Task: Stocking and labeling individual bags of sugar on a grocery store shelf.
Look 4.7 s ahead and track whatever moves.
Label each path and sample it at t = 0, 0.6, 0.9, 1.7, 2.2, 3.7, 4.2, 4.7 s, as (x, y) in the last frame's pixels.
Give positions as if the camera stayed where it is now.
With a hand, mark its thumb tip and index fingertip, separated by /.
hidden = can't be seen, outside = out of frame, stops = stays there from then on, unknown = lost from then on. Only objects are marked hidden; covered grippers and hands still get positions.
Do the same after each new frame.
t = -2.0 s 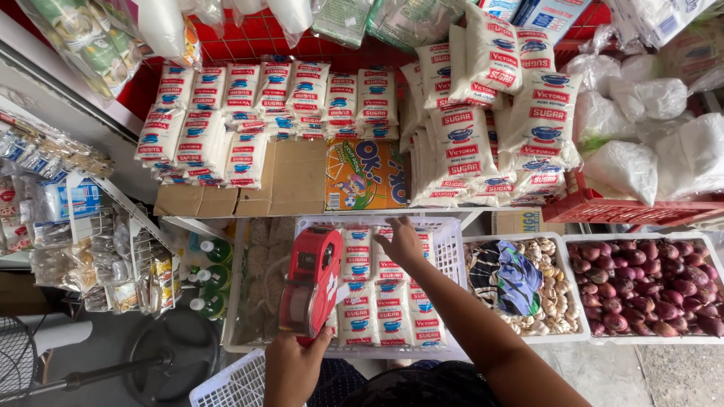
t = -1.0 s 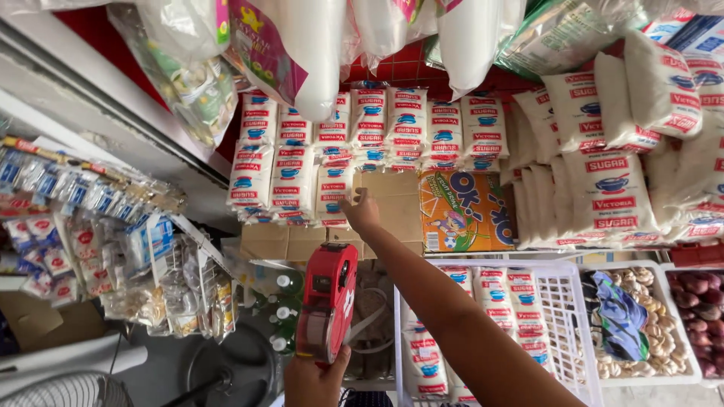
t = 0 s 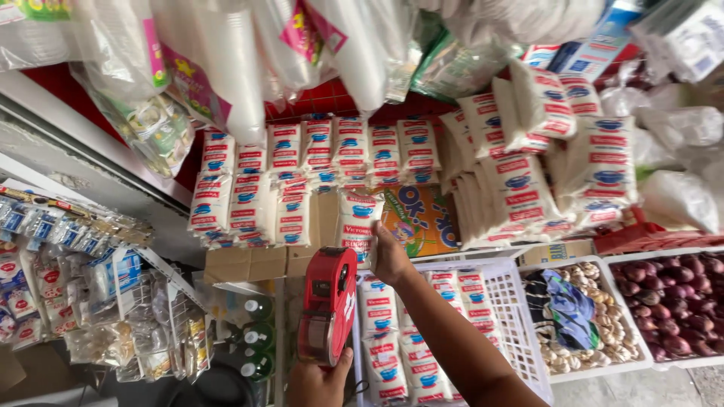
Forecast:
red price label gun: (328, 305) (390, 310) (409, 309) (408, 331) (373, 362) hidden hidden (400, 374)
small Victoria sugar bag: (359, 226) (453, 267) (480, 281) (513, 267) (531, 289) (589, 321) (590, 320) (617, 323)
left hand: (348, 353)/(338, 338) (409, 361)/(400, 351) (430, 363)/(417, 357) (430, 388)/(414, 358) (403, 394)/(370, 351) unknown
right hand: (377, 223)/(358, 222) (438, 242)/(419, 238) (452, 247)/(434, 244) (483, 237)/(457, 227) (486, 253)/(459, 241) (497, 288)/(472, 271) (500, 290)/(476, 269) (503, 292)/(482, 260)

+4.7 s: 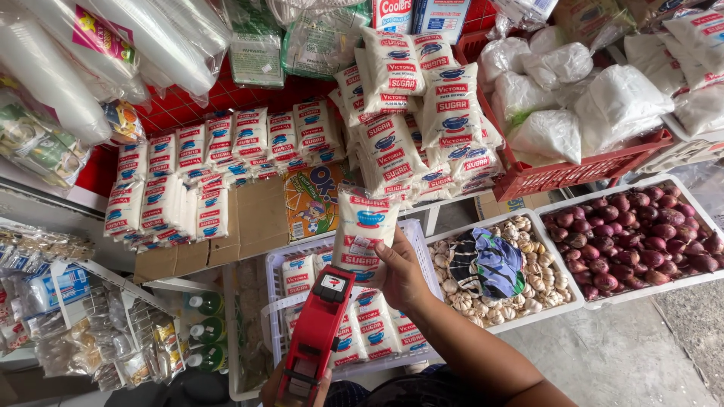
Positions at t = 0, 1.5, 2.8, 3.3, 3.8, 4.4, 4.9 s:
red price label gun: (317, 333) (247, 353) hidden hidden (270, 333) (308, 313) (330, 311)
small Victoria sugar bag: (364, 233) (374, 328) hidden hidden hidden (369, 328) (369, 328)
small Victoria sugar bag: (212, 210) (212, 210) (212, 210) (217, 213) (240, 221) (318, 249) (355, 241)
left hand: (323, 370)/(307, 342) (291, 376)/(270, 358) unknown
right hand: (380, 243)/(371, 219) (370, 312)/(381, 302) (243, 221)/(264, 216) (247, 211)/(254, 210) (283, 215)/(278, 214) (353, 243)/(346, 224) (385, 234)/(377, 214)

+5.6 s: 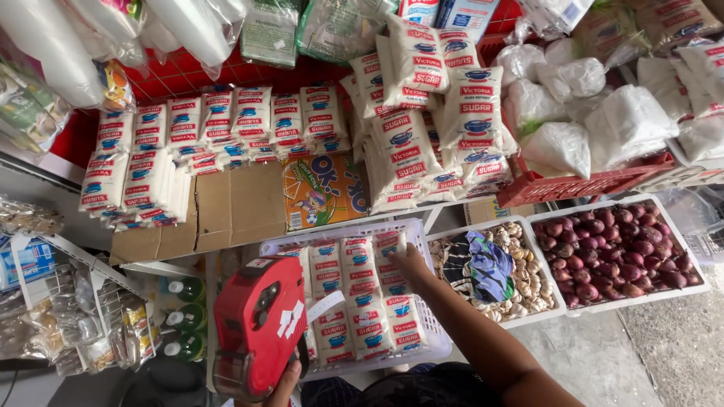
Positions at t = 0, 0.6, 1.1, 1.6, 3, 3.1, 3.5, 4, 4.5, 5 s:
red price label gun: (260, 326) (262, 334) (279, 319) (271, 322) (157, 294) (154, 284) (149, 275) (137, 281) (211, 272) (306, 261)
small Victoria sugar bag: (143, 180) (143, 180) (143, 180) (143, 180) (143, 180) (143, 180) (143, 180) (157, 192) (197, 230) (335, 230)
left hand: (297, 364)/(281, 341) (296, 371)/(275, 343) (306, 360)/(296, 340) (302, 362)/(287, 342) (177, 326)/(161, 309) (172, 320)/(157, 303) (167, 308)/(149, 291) (156, 315)/(139, 289) (219, 313)/(213, 292) (315, 307)/(312, 293)
right hand: (387, 249)/(390, 247) (383, 255)/(401, 239) (364, 264)/(386, 239) (355, 323)/(346, 292) (215, 201)/(220, 196) (209, 194)/(219, 189) (206, 176)/(222, 178) (205, 196)/(208, 185) (274, 223)/(255, 216) (377, 217)/(342, 212)

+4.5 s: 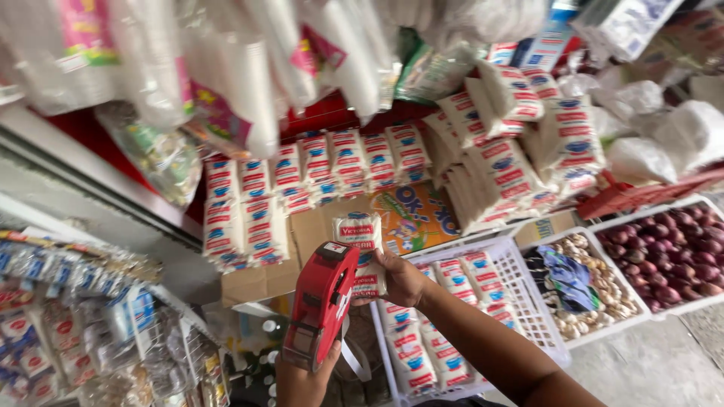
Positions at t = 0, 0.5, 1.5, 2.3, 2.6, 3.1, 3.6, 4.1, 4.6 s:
red price label gun: (321, 303) (417, 281) (446, 277) (422, 302) (415, 302) (405, 312) (348, 325) (284, 325) (277, 327)
small Victoria sugar bag: (360, 254) (478, 240) (528, 219) (493, 322) (485, 321) (500, 340) stops
left hand: (336, 343)/(325, 323) (435, 326)/(427, 312) (469, 327)/(458, 331) (446, 348)/(437, 355) (439, 351)/(429, 363) (429, 356)/(422, 372) (374, 368)/(366, 372) (304, 362)/(294, 347) (294, 361)/(280, 342)
right hand: (380, 249)/(350, 245) (473, 233)/(431, 234) (497, 213)/(463, 210) (474, 315)/(464, 317) (466, 320)/(467, 317) (450, 309)/(462, 290) (367, 249)/(365, 249) (289, 232)/(294, 232) (277, 231)/(280, 230)

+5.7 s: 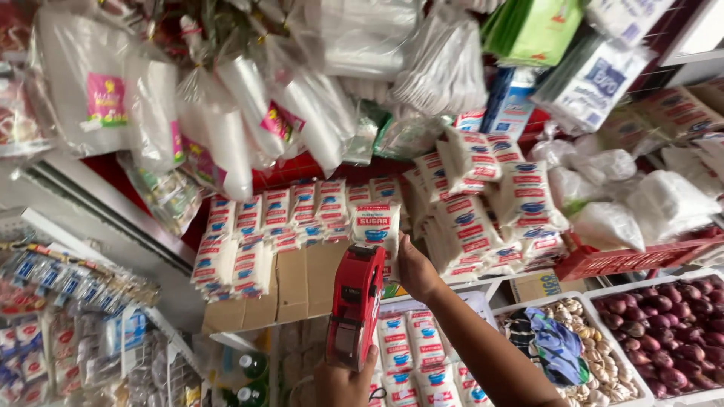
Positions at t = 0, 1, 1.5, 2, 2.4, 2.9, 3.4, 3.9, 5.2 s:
red price label gun: (355, 305) (400, 284) (399, 308) (376, 338) (356, 353) (330, 367) (297, 393) (282, 384) (265, 376)
small Victoria sugar bag: (376, 235) (430, 233) (439, 225) (448, 239) (444, 309) (415, 334) stops
left hand: (373, 348)/(364, 334) (424, 330)/(415, 339) (419, 357)/(408, 351) (405, 382)/(390, 365) (389, 391)/(374, 381) (368, 400)/(345, 388) outside outside/(302, 405) (294, 406)/(280, 396)
right hand: (406, 233)/(378, 228) (437, 229)/(415, 217) (445, 223)/(425, 210) (440, 237)/(429, 236) (435, 302)/(433, 306) (412, 333)/(412, 339) (356, 352)/(357, 353) (367, 354)/(370, 357) (339, 329)/(346, 314)

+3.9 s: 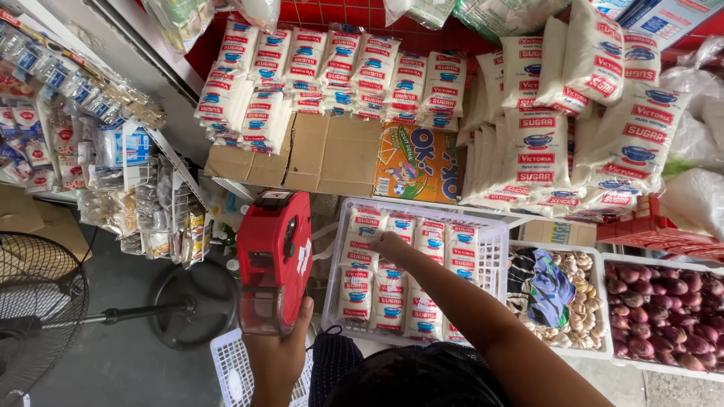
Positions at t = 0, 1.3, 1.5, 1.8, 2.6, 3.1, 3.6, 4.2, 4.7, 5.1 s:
red price label gun: (275, 261) (260, 244) (249, 241) (250, 233) (259, 228) (340, 230) (381, 238) (395, 243) (388, 264) (390, 288)
small Victoria sugar bag: (260, 118) (260, 118) (260, 118) (260, 118) (284, 135) (389, 159) (444, 191) (474, 208) (486, 208) (484, 215)
left hand: (308, 300)/(291, 286) (284, 282)/(272, 267) (272, 277)/(255, 258) (265, 269)/(247, 249) (274, 263)/(264, 241) (347, 273)/(340, 251) (387, 285)/(382, 269) (401, 297)/(392, 283) (396, 314)/(390, 295) (378, 319)/(368, 282)
right hand: (368, 244)/(370, 247) (348, 214)/(360, 202) (318, 171)/(327, 166) (290, 133)/(307, 129) (308, 152)/(308, 150) (418, 171)/(396, 157) (454, 186)/(416, 180) (467, 195)/(442, 179) (478, 192)/(442, 179) (471, 199)/(443, 182)

